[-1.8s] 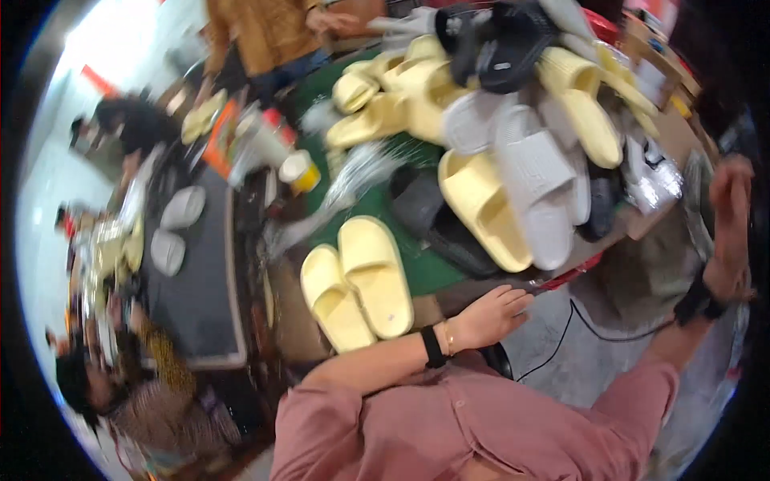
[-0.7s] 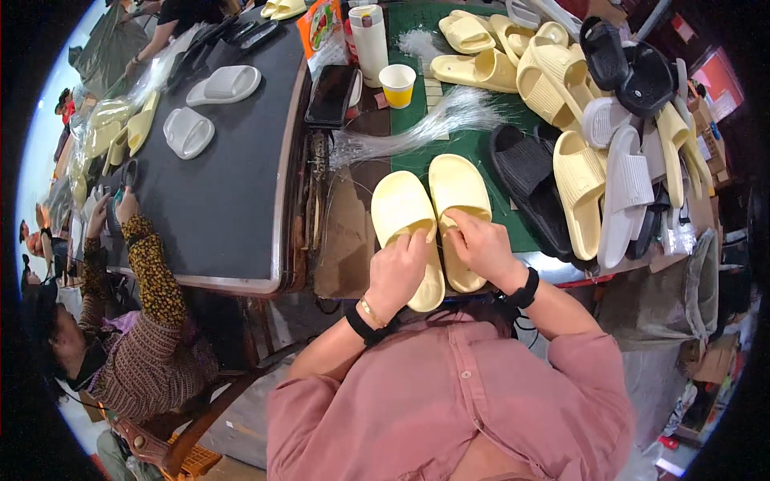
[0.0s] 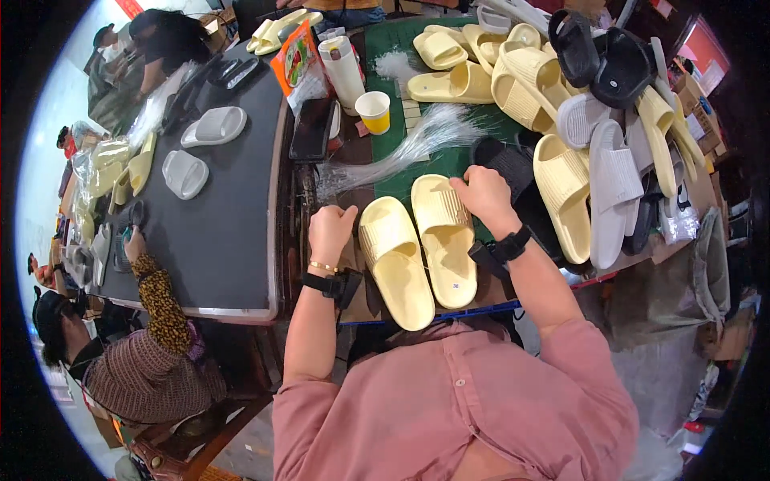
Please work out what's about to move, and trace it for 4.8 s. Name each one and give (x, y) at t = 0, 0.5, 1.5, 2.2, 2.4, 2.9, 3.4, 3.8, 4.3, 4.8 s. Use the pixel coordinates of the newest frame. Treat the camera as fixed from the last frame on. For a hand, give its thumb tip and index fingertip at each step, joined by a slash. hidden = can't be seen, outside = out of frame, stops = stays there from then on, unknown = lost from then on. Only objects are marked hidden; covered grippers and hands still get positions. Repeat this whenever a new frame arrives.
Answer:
clear plastic tie: (415, 238) (415, 238) (418, 243) (419, 240) (419, 240) (401, 212) (411, 188) (410, 196) stops
left hand: (352, 207)/(341, 221) (355, 215)/(348, 217) (351, 214)/(349, 215) (364, 212)/(363, 208) (367, 211)/(364, 208) (372, 208)/(369, 206) (399, 186)/(400, 184) (403, 201)/(401, 199) stops
right hand: (457, 179)/(469, 183) (462, 179)/(470, 177) (480, 173)/(480, 173) (474, 181)/(474, 183) (468, 181)/(468, 184) (424, 186)/(429, 183) (424, 187)/(423, 186) (418, 193)/(415, 190) (416, 196)/(413, 191) (415, 203)/(414, 201)

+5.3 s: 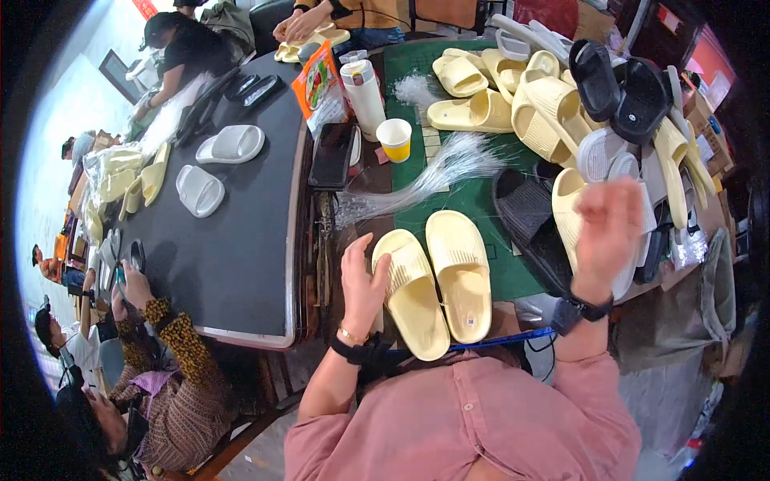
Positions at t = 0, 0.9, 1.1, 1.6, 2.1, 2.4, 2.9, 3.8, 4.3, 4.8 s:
pair of yellow slippers: (436, 284) (523, 210) (666, 89) (675, 82) stops
pair of white slippers: (215, 167) (215, 167) (215, 167) (215, 167) (215, 167) (215, 167) (220, 170) (255, 215) (259, 205) (268, 219)
left hand: (385, 259)/(369, 238) (350, 276)/(346, 259) (355, 275)/(348, 260) (353, 289)/(346, 275) (343, 269)/(331, 253) (234, 205)/(221, 196) (225, 210)/(224, 208) (234, 226)/(224, 210) (231, 187)/(232, 193) (257, 218)/(241, 225)
right hand: (619, 187)/(611, 184) (526, 238)/(534, 230) (665, 115)/(666, 95) (679, 90)/(681, 96) (700, 101)/(700, 91) (630, 198)/(629, 179) (545, 273)/(545, 268) (518, 279)/(517, 276) stops

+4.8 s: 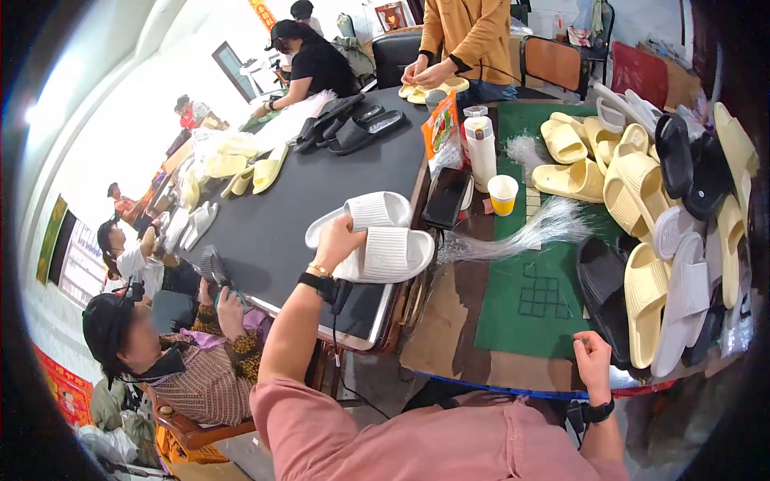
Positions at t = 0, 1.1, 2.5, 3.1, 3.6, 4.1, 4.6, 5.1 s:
pair of white slippers: (375, 237) (514, 324) (513, 338) stops
clear plastic tie: hidden hidden (514, 358) (485, 392) (505, 338) (518, 323) (514, 320) (519, 290)
left hand: (366, 233)/(350, 235) (483, 337)/(471, 305) (476, 341)/(482, 354) (475, 361)/(467, 370) (485, 331)/(475, 342) (482, 274)/(473, 273) (476, 282)/(474, 280) (505, 296)/(504, 293)
right hand: (577, 343)/(578, 340) (547, 343)/(569, 314) (545, 373)/(548, 369) (501, 417)/(512, 419) (519, 357)/(526, 361) (546, 336)/(545, 326) (555, 294)/(561, 286) (530, 298)/(530, 293)

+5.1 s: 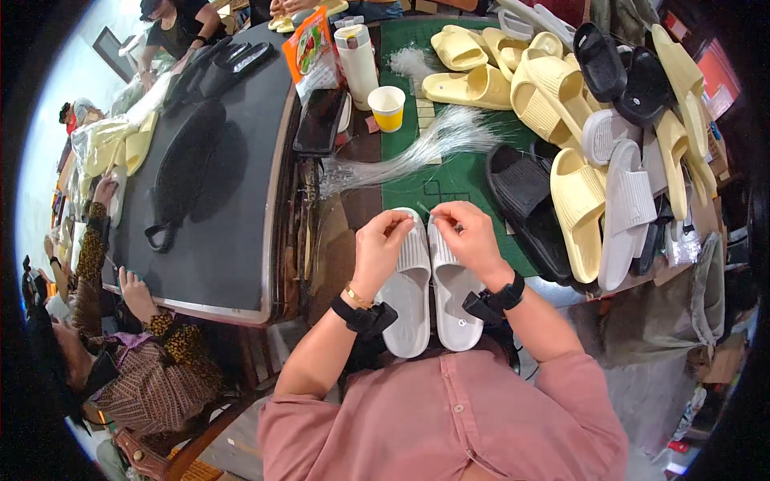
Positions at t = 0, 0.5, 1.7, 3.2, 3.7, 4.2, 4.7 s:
pair of white slippers: (431, 283) (431, 283) (431, 283) (431, 283) (431, 277) (427, 271) (426, 268)
pair of black slippers: (184, 171) (184, 171) (184, 171) (189, 161) (211, 204) (218, 206) (221, 223)
left hand: (409, 222)/(407, 219) (409, 223)/(405, 220) (427, 226)/(423, 223) (176, 191)/(146, 184) (246, 248)/(243, 234) (186, 192)/(173, 173) (204, 229)/(202, 200)
right hand: (439, 220)/(438, 214) (439, 228)/(439, 224) (445, 223)/(446, 222) (634, 231)/(637, 225) (449, 296)/(456, 271) (414, 284)/(438, 278) (421, 273)/(431, 273)

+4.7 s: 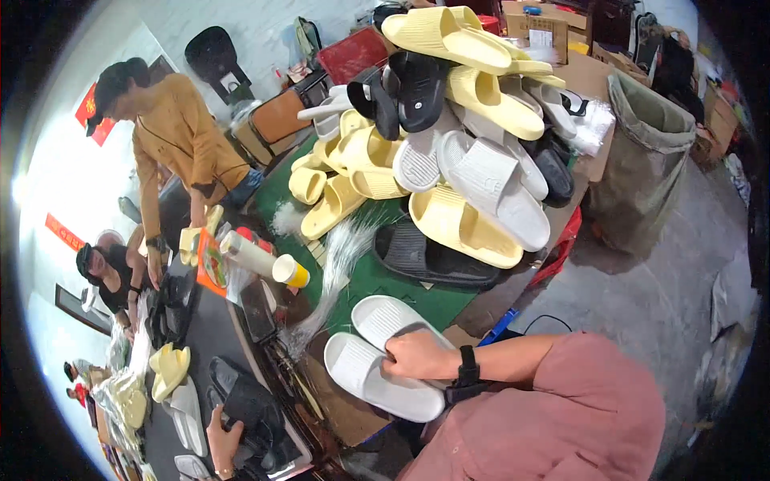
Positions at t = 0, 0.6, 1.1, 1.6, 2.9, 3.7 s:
pair of white slippers: (391, 357) (374, 241) (362, 213) stops
pair of black slippers: (247, 415) (280, 389) (364, 346) (373, 352) stops
clear plastic tie: hidden hidden hidden hidden (368, 361) (440, 408)
left hand: (237, 424)/(223, 406) (245, 412)/(249, 403) (336, 359)/(345, 356) (351, 378)/(330, 366) (372, 362)/(380, 357) (398, 398)/(406, 412)
right hand: (388, 364)/(399, 357) (368, 249)/(380, 244) (345, 213)/(352, 208) (418, 341)/(412, 303) (403, 352)/(391, 339) (459, 389)/(457, 384)

